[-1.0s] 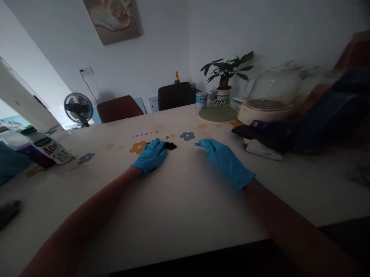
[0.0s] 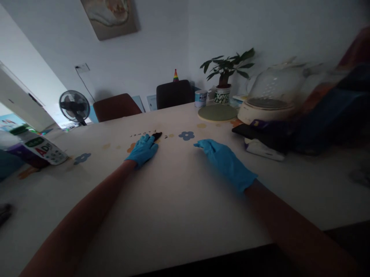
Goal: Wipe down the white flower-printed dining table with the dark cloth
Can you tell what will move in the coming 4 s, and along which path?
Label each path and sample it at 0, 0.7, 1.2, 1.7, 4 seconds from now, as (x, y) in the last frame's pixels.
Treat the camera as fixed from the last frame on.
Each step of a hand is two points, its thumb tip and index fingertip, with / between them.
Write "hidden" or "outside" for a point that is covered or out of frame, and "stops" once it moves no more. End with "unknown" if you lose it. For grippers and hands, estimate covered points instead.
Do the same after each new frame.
dark cloth: (156, 137) (154, 155) (146, 137) (142, 135) (135, 145)
left hand: (156, 144)/(155, 136) (149, 164)/(149, 153) (144, 141)/(141, 137) (142, 141)/(139, 138) (134, 155)/(133, 146)

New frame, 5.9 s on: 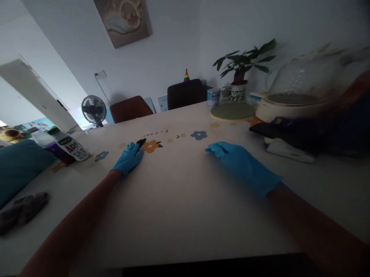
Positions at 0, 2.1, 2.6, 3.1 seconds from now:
dark cloth: (140, 143) (151, 144) (155, 150) (161, 140)
left hand: (140, 151)/(140, 146) (152, 154)/(150, 146) (155, 163)/(154, 152) (159, 146)/(158, 141)

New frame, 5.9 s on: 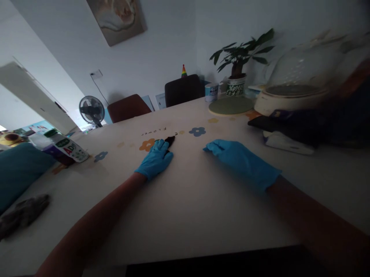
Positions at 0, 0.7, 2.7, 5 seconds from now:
dark cloth: (170, 135) (174, 138) (185, 134) (179, 124)

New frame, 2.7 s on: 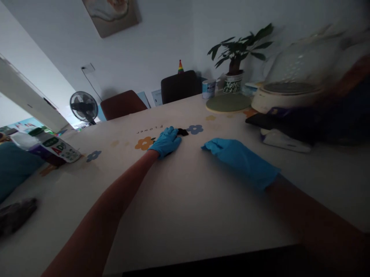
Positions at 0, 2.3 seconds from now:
dark cloth: (182, 132) (175, 121)
left hand: (179, 138)/(176, 131) (177, 127)/(172, 125)

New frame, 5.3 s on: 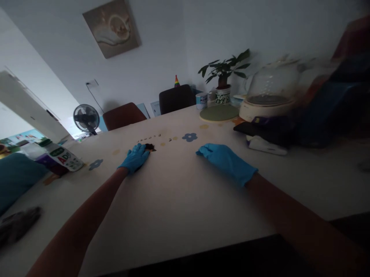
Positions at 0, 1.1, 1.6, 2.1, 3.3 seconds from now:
dark cloth: (149, 147) (143, 147) (142, 162) (144, 147) (139, 150)
left hand: (147, 151)/(145, 146) (143, 157)/(141, 150) (140, 177)/(141, 164) (142, 150)/(142, 147) (137, 161)/(137, 152)

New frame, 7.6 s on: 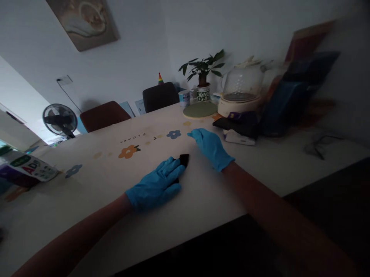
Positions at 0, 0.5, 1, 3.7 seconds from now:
dark cloth: (183, 161) (201, 143) hidden (137, 167)
left hand: (179, 186)/(184, 166) (197, 150)/(200, 141) unknown
right hand: (194, 133)/(189, 136) (207, 117)/(192, 122) (219, 105)/(201, 112) (179, 135)/(175, 138)

